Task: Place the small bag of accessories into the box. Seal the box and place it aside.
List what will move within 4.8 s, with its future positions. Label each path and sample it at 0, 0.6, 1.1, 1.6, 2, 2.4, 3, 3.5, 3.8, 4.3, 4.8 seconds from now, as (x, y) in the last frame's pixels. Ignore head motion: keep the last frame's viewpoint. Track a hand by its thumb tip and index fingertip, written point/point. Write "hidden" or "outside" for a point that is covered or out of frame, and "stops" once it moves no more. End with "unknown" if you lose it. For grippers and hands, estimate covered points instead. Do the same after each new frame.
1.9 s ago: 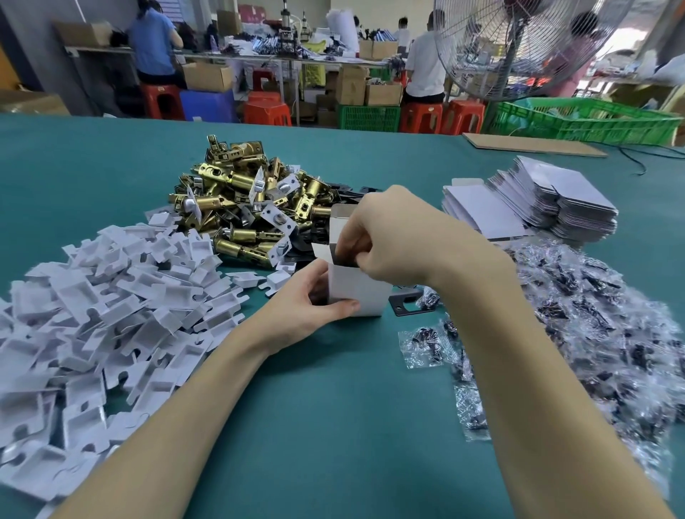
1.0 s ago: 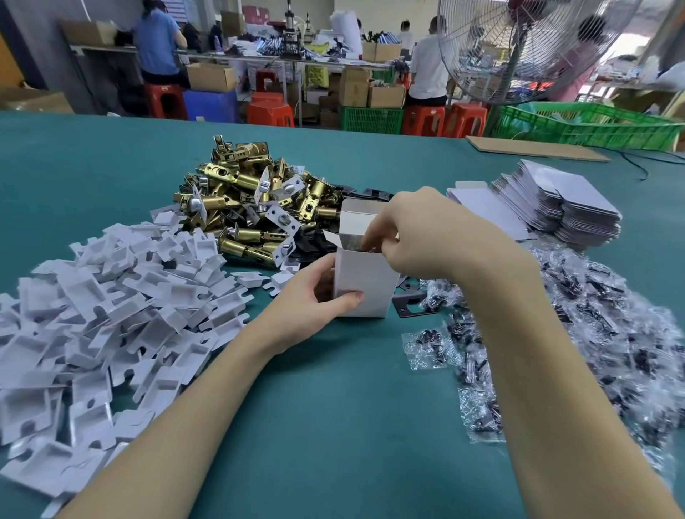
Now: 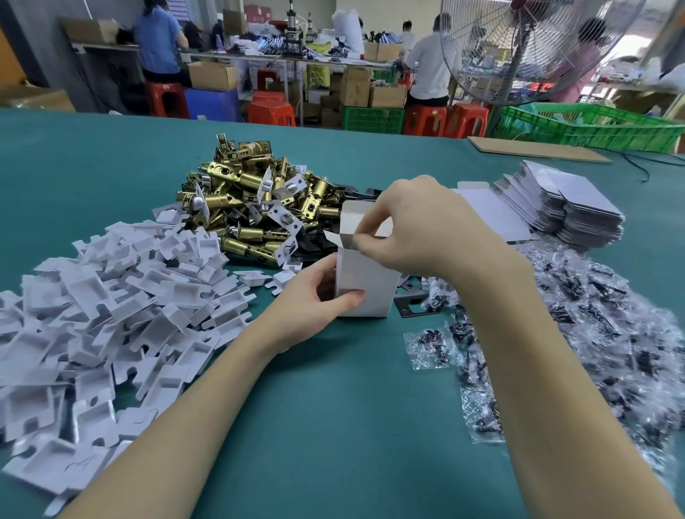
white cardboard box: (366, 280) (366, 280) (366, 276) (366, 278) (367, 280) (366, 279) (367, 277) (366, 278) (366, 281) (381, 258) (373, 249)
small clear bag of accessories: (351, 243) (353, 241) (369, 244) hidden hidden hidden hidden hidden hidden hidden hidden
left hand: (362, 292)/(365, 261) (364, 291)/(361, 259) (367, 281)/(365, 252) (359, 267)/(358, 251) (351, 230)/(351, 231) (345, 234)/(350, 231) (350, 233)/(353, 226) (351, 251)/(358, 241) (358, 251)/(370, 242) (375, 316)/(361, 235) (348, 251)/(351, 225)
right hand: (363, 231)/(354, 241) (363, 243)/(347, 232) (405, 222)/(395, 233) (386, 243)/(374, 238) (388, 242)/(372, 239) (388, 235)/(393, 226) (385, 230)/(392, 232) (386, 237)/(379, 233) (389, 244)/(377, 237) (400, 242)/(408, 225) (393, 250)/(387, 239)

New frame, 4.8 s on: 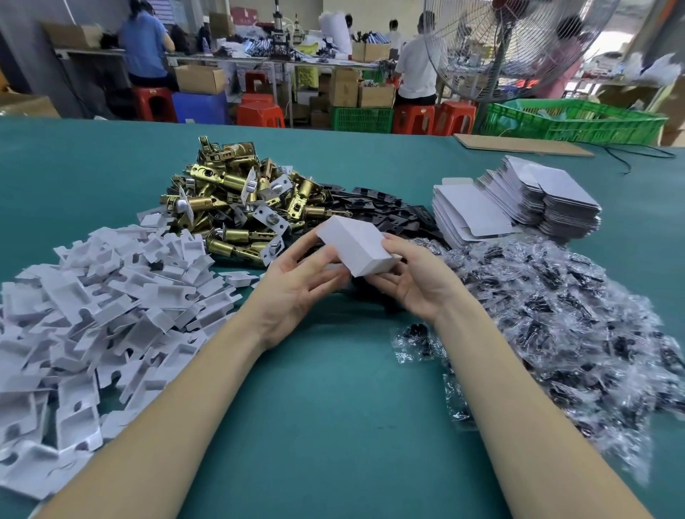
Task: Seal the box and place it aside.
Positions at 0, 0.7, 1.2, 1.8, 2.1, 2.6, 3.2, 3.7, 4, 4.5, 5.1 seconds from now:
white cardboard box: (356, 246) (356, 248) (349, 240) (486, 192) (592, 179) (684, 207) (611, 240) (605, 236) stops
left hand: (331, 248)/(334, 223) (317, 240)/(329, 229) (337, 253)/(324, 252) (409, 279)/(408, 278) (472, 266)/(469, 273) (480, 285)/(477, 292) (483, 286)/(479, 293) (482, 286)/(476, 293) (482, 285)/(476, 291) (481, 282)/(474, 290) (485, 277)/(477, 287)
right hand: (377, 247)/(371, 236) (368, 237)/(369, 227) (353, 257)/(380, 207) (490, 191)/(487, 195) (595, 188)/(585, 197) (668, 223)/outside (620, 253)/(634, 251) (591, 253)/(604, 244) (621, 224)/(613, 224) (601, 181)/(545, 206) (565, 192)/(543, 203)

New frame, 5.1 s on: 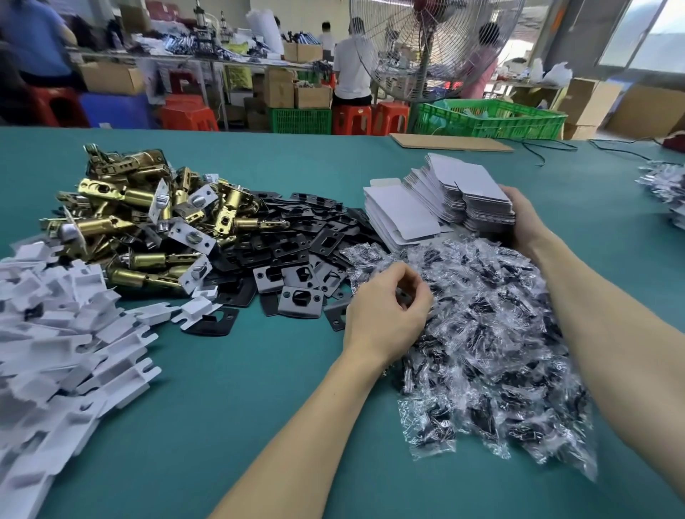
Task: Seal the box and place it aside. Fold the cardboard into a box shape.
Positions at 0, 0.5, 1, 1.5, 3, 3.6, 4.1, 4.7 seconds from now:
white folding carton: (404, 212) (404, 212) (404, 212) (404, 212) (356, 201) (251, 213) (250, 256) (307, 263)
stack of flat white cartons: (464, 195) (440, 195) (426, 197) stops
left hand: (429, 283)/(423, 294) (420, 276)/(411, 292) (410, 273)/(402, 287) (356, 250)/(355, 262) (264, 289)/(258, 300) (213, 243)/(236, 264) (206, 245)/(226, 225) (263, 221)/(257, 212)
right hand: (495, 187)/(476, 199) (472, 187)/(453, 205) (458, 188)/(433, 207) (458, 174)/(457, 161) (323, 249)/(348, 219) (312, 238)/(312, 199) (252, 247)/(264, 208) (275, 223)/(257, 244)

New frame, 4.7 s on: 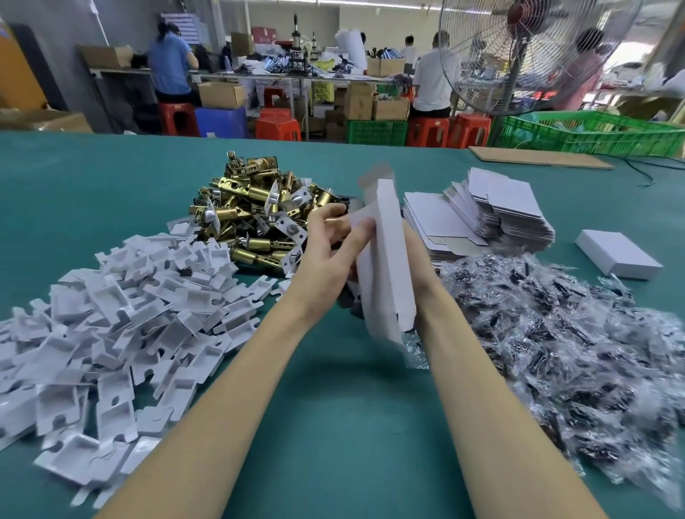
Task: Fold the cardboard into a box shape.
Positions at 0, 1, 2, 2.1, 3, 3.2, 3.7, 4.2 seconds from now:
white folding carton: (385, 259) (338, 263) (346, 258) (346, 260) (347, 265) (348, 266) (349, 270) (353, 274)
left hand: (362, 217)/(354, 211) (346, 224)/(300, 209) (332, 206)/(315, 198) (329, 214)/(322, 196) (330, 212)/(332, 206) (333, 214)/(335, 212) (329, 218)/(329, 219) (333, 220)/(336, 214)
right hand: (368, 220)/(349, 237) (365, 239)/(366, 208) (361, 241)/(368, 218) (361, 244)/(366, 220) (359, 241)/(365, 213) (359, 241)/(369, 213) (361, 240)/(371, 208) (360, 237)/(362, 196)

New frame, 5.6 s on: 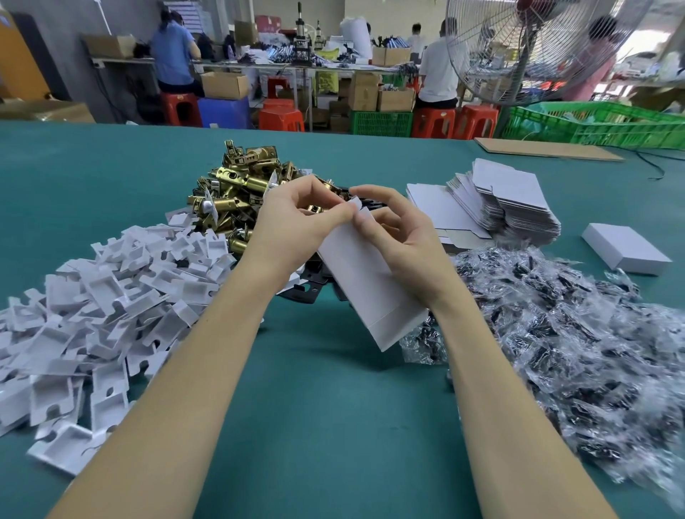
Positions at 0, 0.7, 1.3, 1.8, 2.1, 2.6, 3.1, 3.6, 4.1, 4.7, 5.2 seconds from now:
white folding carton: (369, 274) (363, 273) (367, 270) (369, 270) (375, 259) (370, 246) (367, 248) (366, 255) (348, 243) (342, 259) (337, 255)
left hand: (354, 204)/(343, 210) (343, 201)/(330, 205) (344, 193)/(344, 195) (348, 191)/(347, 194) (348, 187)/(363, 180) (350, 190)/(340, 183) (352, 191)/(341, 183) (341, 195)/(343, 196) (322, 234)/(336, 255) (300, 224)/(321, 225) (345, 243)/(328, 227)
right hand: (357, 213)/(349, 195) (352, 216)/(339, 192) (354, 212)/(358, 197) (355, 209)/(358, 189) (370, 199)/(362, 171) (374, 182)/(363, 170) (374, 181)/(368, 179) (375, 187)/(365, 181) (374, 236)/(364, 208) (362, 245)/(365, 222) (392, 271)/(379, 262)

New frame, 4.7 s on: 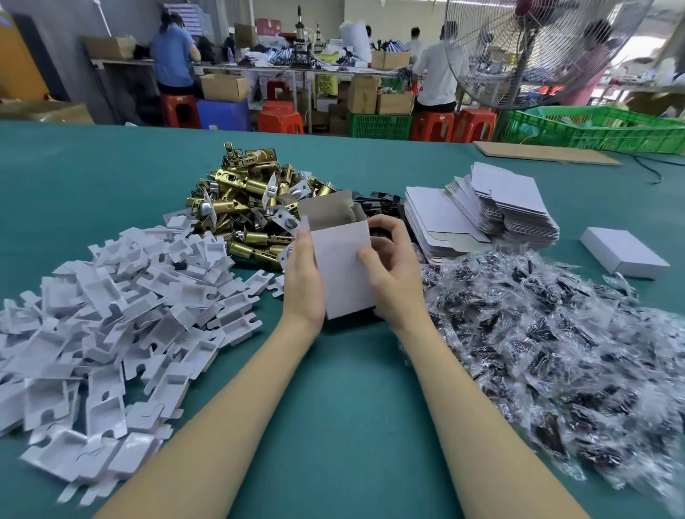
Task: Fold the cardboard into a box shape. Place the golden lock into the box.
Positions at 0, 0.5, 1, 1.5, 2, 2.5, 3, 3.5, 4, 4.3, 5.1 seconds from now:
white folding carton: (341, 262) (336, 258) (332, 255) (309, 246) (301, 245) (313, 248) (343, 264) (350, 262) (341, 296) (350, 262) (353, 260)
golden door latch: hidden hidden hidden hidden hidden hidden hidden hidden (234, 160) (229, 157) (388, 137)
left hand: (299, 227)/(320, 228) (344, 246)/(327, 230) (337, 245)/(318, 234) (307, 236)/(297, 229) (298, 234)/(286, 225) (316, 238)/(300, 229) (347, 253)/(329, 235) (353, 254)/(341, 241) (335, 271)/(333, 269) (339, 273)/(336, 265) (352, 252)/(344, 243)
right hand: (361, 248)/(364, 225) (391, 274)/(378, 265) (384, 285)/(385, 274) (355, 276)/(350, 271) (353, 297)/(345, 282) (371, 292)/(366, 286) (352, 285)/(350, 272) (286, 155)/(283, 147) (243, 160)/(231, 144) (251, 162)/(239, 152) (418, 105)/(417, 96)

